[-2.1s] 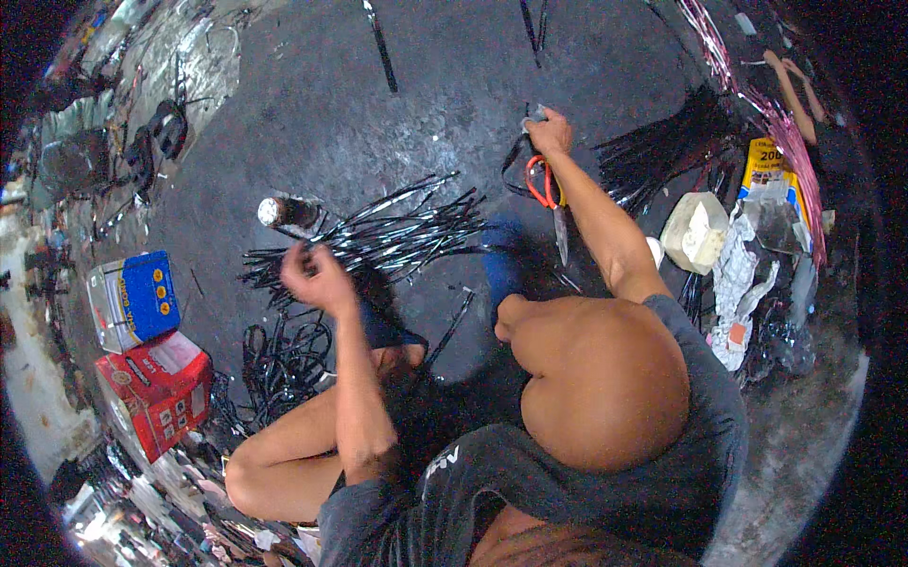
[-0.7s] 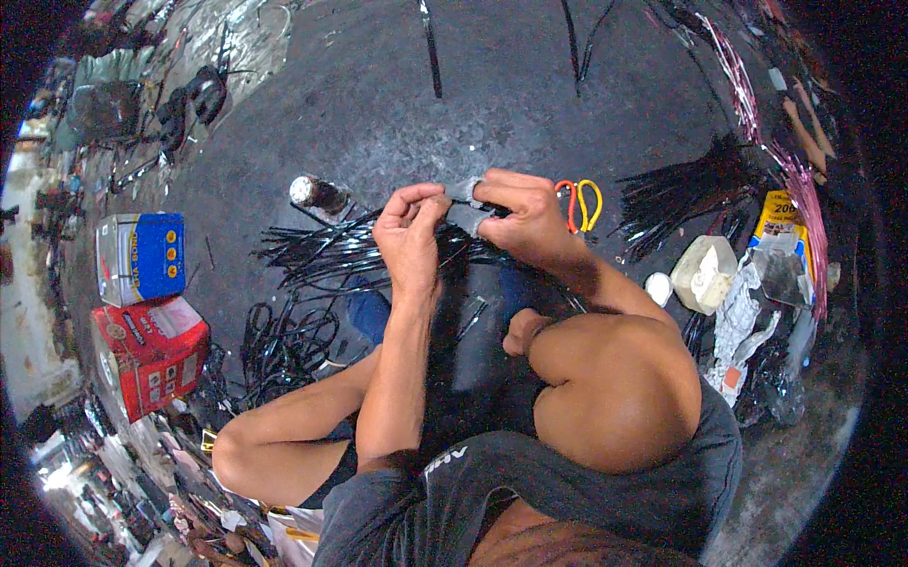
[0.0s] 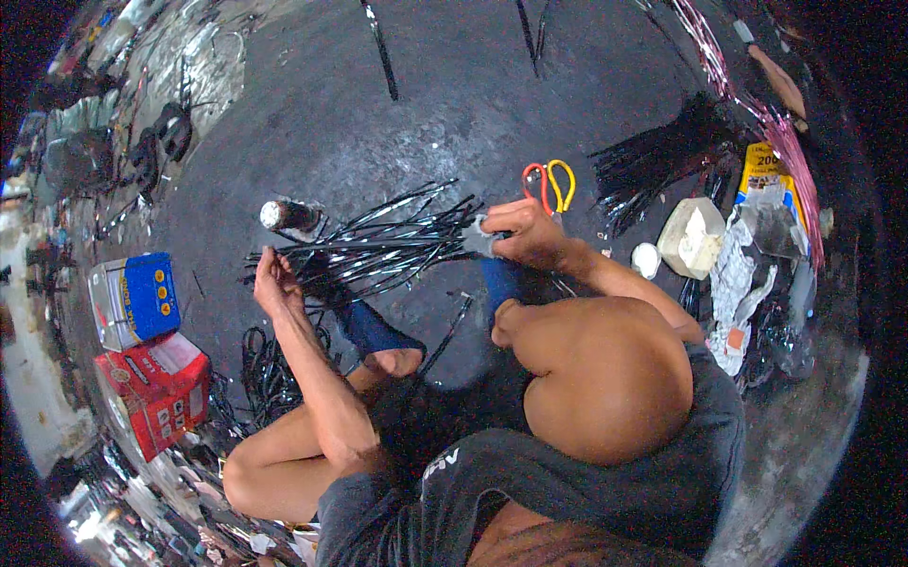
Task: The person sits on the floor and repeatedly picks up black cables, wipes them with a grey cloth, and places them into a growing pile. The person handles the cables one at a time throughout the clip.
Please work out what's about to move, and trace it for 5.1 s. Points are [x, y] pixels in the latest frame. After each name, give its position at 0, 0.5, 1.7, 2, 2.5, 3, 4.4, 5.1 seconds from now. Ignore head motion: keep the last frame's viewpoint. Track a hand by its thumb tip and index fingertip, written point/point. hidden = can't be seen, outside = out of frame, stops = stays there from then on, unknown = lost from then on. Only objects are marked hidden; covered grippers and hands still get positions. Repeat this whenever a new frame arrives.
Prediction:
grey cloth: [481, 235] [540, 199] [574, 148] [609, 138] [555, 193] [523, 84] [473, 194] [449, 204]
flat black cable: [390, 244] [382, 214] [388, 167] [408, 151] [543, 236] [503, 247] hidden hidden
flat black cable: [525, 27] [525, 27] [525, 27] [525, 27] [525, 27] [525, 32] [487, 158] [459, 199]
left hand: [266, 246]/[272, 252] [223, 246]/[229, 248] [207, 231]/[207, 223] [239, 214]/[240, 209] [537, 247]/[542, 244] [479, 225]/[483, 225] [451, 194]/[433, 186] [417, 199]/[416, 195]
right hand: [499, 247]/[496, 237] [554, 208]/[550, 195] [587, 155]/[582, 136] [610, 141]/[603, 130] [556, 196]/[545, 186] [517, 87]/[527, 71] [483, 216]/[476, 186] [467, 213]/[463, 196]

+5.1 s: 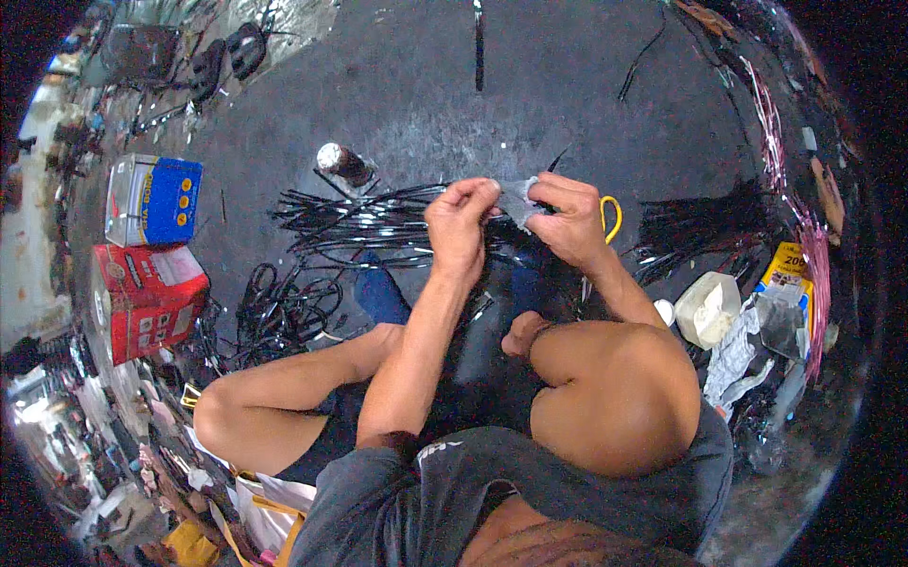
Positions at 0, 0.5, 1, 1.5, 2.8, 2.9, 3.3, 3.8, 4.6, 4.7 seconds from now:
grey cloth: [519, 201] [574, 228] [614, 116] [591, 91] [496, 194] [497, 195] [502, 198] [501, 203] [570, 245] [563, 245]
flat black cable: [539, 198] [433, 201] hidden hidden hidden hidden hidden hidden hidden hidden
flat black cable: [643, 54] [643, 54] [643, 54] [647, 46] [557, 137] [541, 146] [449, 179] [435, 193] [409, 210] hidden
left hand: [489, 186]/[488, 182] [284, 181]/[290, 189] [308, 211]/[281, 224] [374, 213]/[356, 202] [472, 191]/[470, 179] [467, 189]/[461, 179] [483, 191]/[476, 178] [460, 185]/[459, 180] [290, 207]/[290, 221] [317, 193]/[299, 212]
right hand: [533, 215]/[535, 198] [580, 240]/[581, 228] [609, 125]/[618, 106] [589, 85]/[609, 91] [505, 210]/[500, 176] [504, 210]/[500, 182] [512, 214]/[512, 192] [509, 218]/[511, 203] [579, 256]/[575, 242] [566, 256]/[561, 239]

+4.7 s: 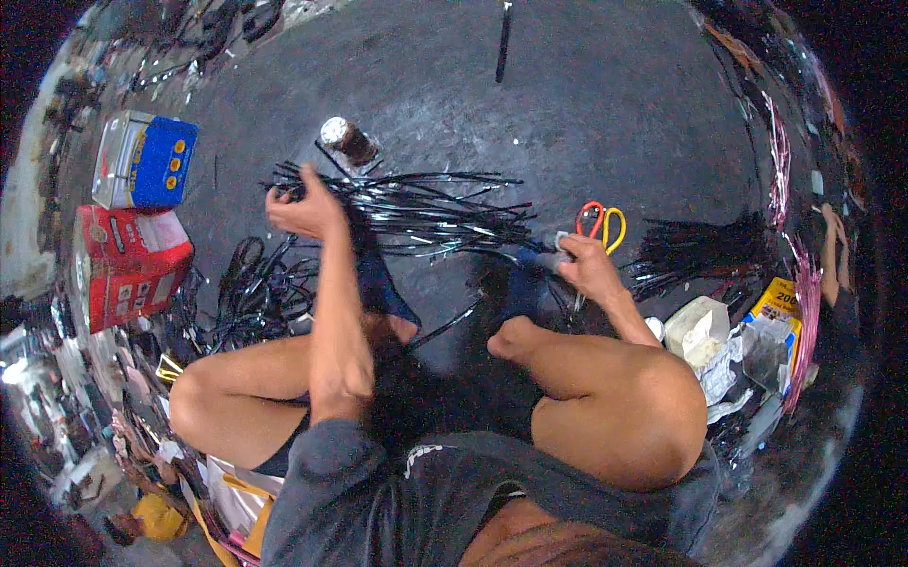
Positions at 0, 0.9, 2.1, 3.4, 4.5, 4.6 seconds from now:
grey cloth: [562, 251] [579, 205] [469, 205] [571, 244] [428, 213] [427, 212]
flat black cable: [505, 38] [503, 32] [455, 181] [367, 223] hidden hidden
left hand: [309, 173]/[288, 192] [494, 68]/[491, 68] [446, 199]/[440, 193] [211, 181]/[217, 187] [374, 229]/[402, 237] [374, 229]/[403, 236]
right hand: [564, 262]/[561, 244] [584, 215]/[583, 202] [469, 219]/[468, 200] [566, 250]/[559, 234] [432, 252]/[430, 213] [432, 249]/[430, 210]

